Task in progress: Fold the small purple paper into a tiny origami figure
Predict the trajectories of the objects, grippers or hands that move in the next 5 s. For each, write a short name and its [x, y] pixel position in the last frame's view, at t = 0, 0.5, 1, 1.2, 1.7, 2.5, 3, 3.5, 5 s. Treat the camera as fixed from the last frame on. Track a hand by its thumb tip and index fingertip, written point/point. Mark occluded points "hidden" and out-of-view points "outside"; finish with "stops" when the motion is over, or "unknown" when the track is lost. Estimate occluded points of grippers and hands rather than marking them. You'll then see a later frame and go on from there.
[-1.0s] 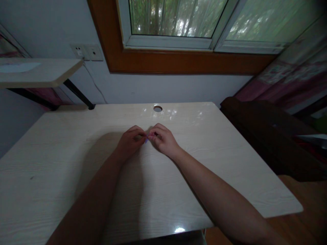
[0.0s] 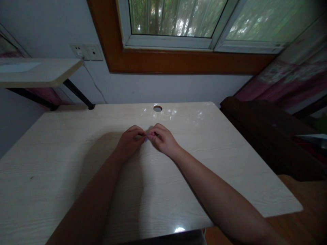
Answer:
small purple origami paper: [147, 137] [146, 135] [146, 136] [146, 136] [146, 137] [145, 135] [142, 132] [146, 131] [146, 131]
left hand: [147, 137]/[146, 137] [146, 135]/[145, 135] [146, 135]/[145, 135] [145, 135]/[145, 136] [147, 135]/[146, 135] [145, 134]/[144, 135] [142, 132]/[141, 132] [142, 131]/[143, 129] [144, 135]/[145, 132]
right hand: [150, 136]/[149, 137] [150, 135]/[147, 135] [150, 136]/[147, 136] [150, 136]/[148, 137] [149, 137]/[151, 138] [150, 136]/[148, 136] [151, 133]/[149, 129] [151, 132]/[149, 131] [149, 134]/[152, 124]

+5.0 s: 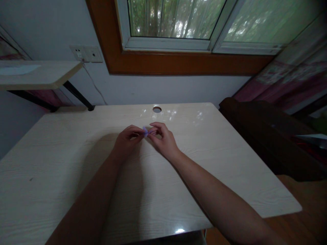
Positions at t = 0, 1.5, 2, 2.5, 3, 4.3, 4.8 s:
left hand: [143, 136]/[144, 133] [142, 136]/[145, 135] [139, 135]/[140, 135] [141, 136]/[143, 135] [141, 137]/[140, 139] [141, 135]/[141, 135] [144, 136]/[143, 136]
right hand: [149, 135]/[151, 125] [148, 136]/[147, 134] [150, 136]/[150, 137] [148, 136]/[146, 136] [149, 137]/[150, 139] [148, 135]/[147, 134] [148, 136]/[146, 136]

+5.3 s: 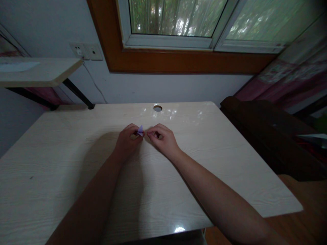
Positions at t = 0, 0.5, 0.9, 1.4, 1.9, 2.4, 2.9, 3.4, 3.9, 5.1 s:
small purple origami paper: [141, 131] [142, 131] [143, 127] [148, 130] [148, 131] [148, 131] [149, 132] [148, 131] [151, 129] [148, 131]
right hand: [149, 135]/[147, 134] [151, 133]/[150, 134] [151, 130]/[151, 130] [149, 133]/[150, 128] [149, 133]/[150, 132] [150, 133]/[152, 132] [150, 133]/[151, 129] [149, 135]/[150, 124] [151, 132]/[153, 125] [148, 134]/[150, 129]

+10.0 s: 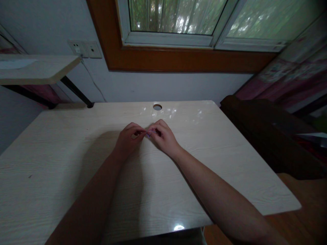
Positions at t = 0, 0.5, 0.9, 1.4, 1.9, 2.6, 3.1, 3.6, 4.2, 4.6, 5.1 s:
small purple origami paper: [149, 133] [150, 136] [150, 134] [150, 135] [155, 129] [149, 134] stops
right hand: [149, 132]/[148, 133] [150, 134]/[148, 136] [151, 133]/[149, 134] [151, 133]/[150, 135] [156, 127]/[156, 129] [149, 133]/[148, 134] stops

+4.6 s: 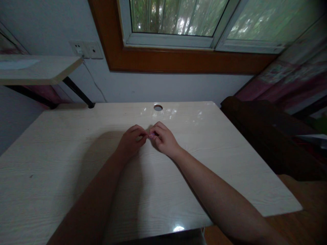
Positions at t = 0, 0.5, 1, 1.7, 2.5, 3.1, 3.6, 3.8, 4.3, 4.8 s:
small purple origami paper: [151, 135] [150, 134] [150, 133] [150, 135] [151, 132] [150, 132] [150, 132] [153, 129] [150, 132] [150, 133]
right hand: [152, 136]/[150, 137] [150, 134]/[149, 134] [150, 134]/[149, 134] [150, 136]/[150, 137] [150, 134]/[149, 134] [150, 132]/[150, 133] [151, 131]/[151, 133] [155, 127]/[154, 129] [150, 132]/[149, 133] [149, 135]/[148, 135]

